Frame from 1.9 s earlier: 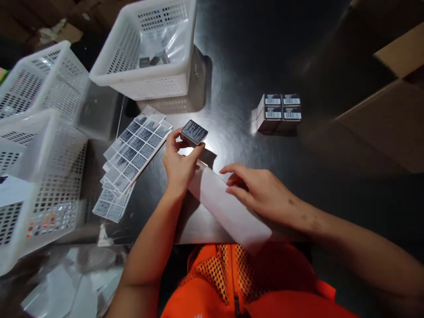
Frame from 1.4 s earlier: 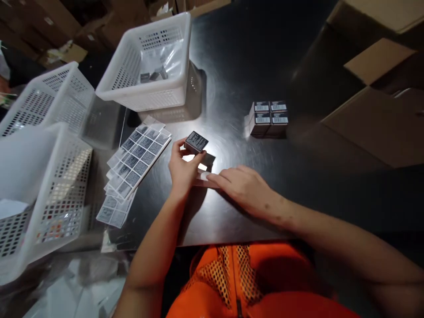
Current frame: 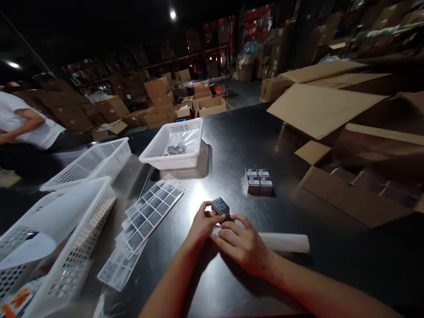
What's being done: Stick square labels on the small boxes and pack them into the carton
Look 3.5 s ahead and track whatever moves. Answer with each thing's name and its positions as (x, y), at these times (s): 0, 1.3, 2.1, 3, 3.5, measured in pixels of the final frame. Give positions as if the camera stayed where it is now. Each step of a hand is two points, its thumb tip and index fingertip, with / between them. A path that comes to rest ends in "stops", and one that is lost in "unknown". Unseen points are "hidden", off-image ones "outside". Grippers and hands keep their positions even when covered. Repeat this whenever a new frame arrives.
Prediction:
small dark box: (220, 208) (212, 200) (226, 215) (233, 218) (233, 218)
white label backing strip: (265, 241) (254, 280) stops
square printed label: hidden hidden (244, 208) (236, 217) (237, 217)
left hand: (227, 214)/(215, 207) (220, 207)/(207, 201) (227, 228)/(224, 206) (239, 225)/(229, 208) (239, 226)/(229, 209)
right hand: (221, 235)/(214, 237) (217, 311)/(218, 304) (244, 202)/(250, 189) (237, 208)/(248, 196) (238, 209)/(249, 196)

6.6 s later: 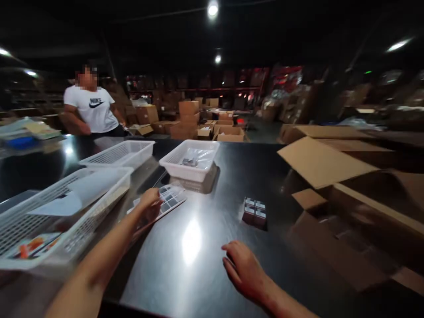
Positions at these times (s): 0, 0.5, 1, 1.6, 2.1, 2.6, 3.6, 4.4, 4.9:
small dark box: (249, 215) (249, 215) (249, 215) (249, 215) (249, 215) (249, 215) (239, 209) (239, 220) (238, 220)
sheet of square labels: (161, 207) hidden hidden (221, 237) (208, 248) (206, 253) (197, 255) (203, 256) (203, 256)
right hand: (229, 257)/(222, 251) (225, 260)/(219, 247) (228, 263)/(221, 251) (242, 238)/(240, 232) (238, 236)/(235, 237) (238, 239)/(235, 241) (239, 217)/(252, 205) (244, 221)/(257, 207) (240, 224)/(258, 209)

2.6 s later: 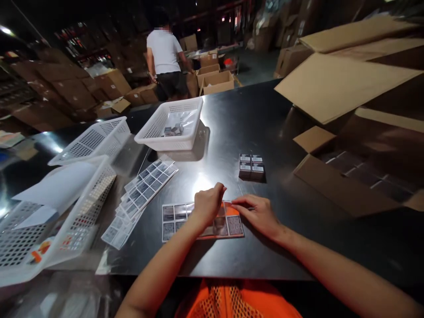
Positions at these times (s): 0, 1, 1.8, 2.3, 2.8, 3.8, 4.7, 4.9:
small dark box: (245, 170) (230, 172) (232, 183) (230, 184) (222, 195) (226, 203) stops
square printed label: hidden (235, 161) (239, 165) (242, 166) (242, 198) (229, 199) stops
left hand: (222, 190)/(219, 191) (220, 191)/(216, 181) (220, 197)/(220, 184) (218, 197)/(217, 181) (225, 206)/(216, 183) (227, 210)/(224, 190) stops
right hand: (232, 203)/(230, 205) (231, 182)/(242, 167) (234, 187)/(250, 166) (231, 192)/(251, 168) (227, 210)/(229, 200) (230, 197)/(241, 180) stops

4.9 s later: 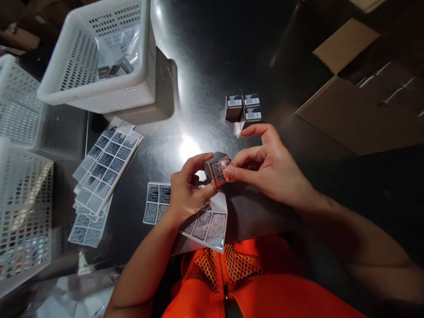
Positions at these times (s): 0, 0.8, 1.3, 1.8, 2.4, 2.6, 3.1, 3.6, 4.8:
small dark box: (217, 170) (191, 150) (188, 150) (187, 149) (214, 169) (209, 166) (217, 172) stops
sheet of square labels: (186, 214) (172, 207) (163, 216) (172, 215) stops
square printed label: (221, 171) (193, 146) (191, 145) (186, 146) (201, 163) (205, 168) (208, 172) stops
square printed label: hidden hidden hidden hidden (226, 173) (236, 167) (232, 175) stops
left hand: (221, 182)/(211, 157) (196, 161)/(179, 145) (198, 159)/(182, 145) (192, 167)/(182, 135) (205, 185)/(205, 158) (208, 185)/(199, 158) (219, 187)/(206, 157) stops
right hand: (222, 171)/(239, 139) (208, 193)/(202, 191) (213, 209)/(195, 209) (264, 193)/(255, 206) (229, 166)/(244, 126) (236, 158)/(250, 121) (239, 165)/(247, 126) (237, 166)/(248, 127) (236, 167)/(247, 129)

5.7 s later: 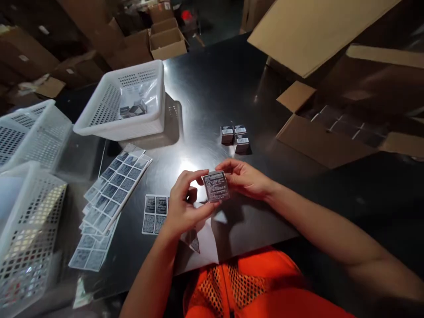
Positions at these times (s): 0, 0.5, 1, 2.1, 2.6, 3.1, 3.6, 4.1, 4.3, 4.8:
small dark box: (216, 186) (205, 184) (210, 185) (306, 108) (357, 95) hidden hidden hidden hidden hidden
sheet of square labels: (180, 227) (180, 227) (180, 227) (180, 227) (180, 227) (180, 227) (180, 227) (184, 212) (184, 210) (175, 215)
square printed label: (218, 187) (205, 184) hidden hidden hidden hidden hidden hidden hidden hidden
left hand: (220, 201)/(210, 171) (216, 201)/(201, 167) (216, 197)/(205, 169) (217, 189)/(200, 165) (213, 185)/(203, 169) (191, 174)/(190, 164) (180, 173)/(184, 170) (186, 177)/(187, 171) (184, 175)/(185, 171) (172, 169)/(178, 170)
right hand: (222, 177)/(218, 171) (233, 164)/(218, 161) (230, 166)/(221, 165) (306, 123)/(316, 98) (349, 104)/(346, 100) (253, 144)/(253, 128) (198, 198)/(199, 182) (199, 202)/(197, 191) (202, 195)/(198, 191) (223, 182)/(223, 176)

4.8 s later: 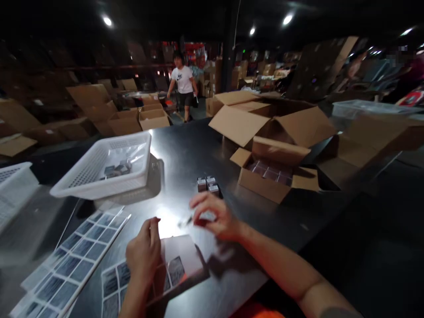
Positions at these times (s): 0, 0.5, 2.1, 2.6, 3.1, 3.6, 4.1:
small dark box: (214, 190) (214, 190) (191, 217) (196, 211) (193, 216) (192, 227) (194, 228)
sheet of square labels: (152, 276) (163, 274) (161, 280) stops
square printed label: (185, 223) (210, 167) hidden hidden hidden (190, 222) (190, 224)
left hand: (152, 219)/(158, 221) (170, 223)/(174, 225) (190, 235)/(182, 208) (192, 232)/(183, 204) (190, 232)/(181, 207) (191, 235)/(185, 214) (192, 237)/(187, 214)
right hand: (196, 221)/(196, 217) (214, 192)/(204, 173) unknown

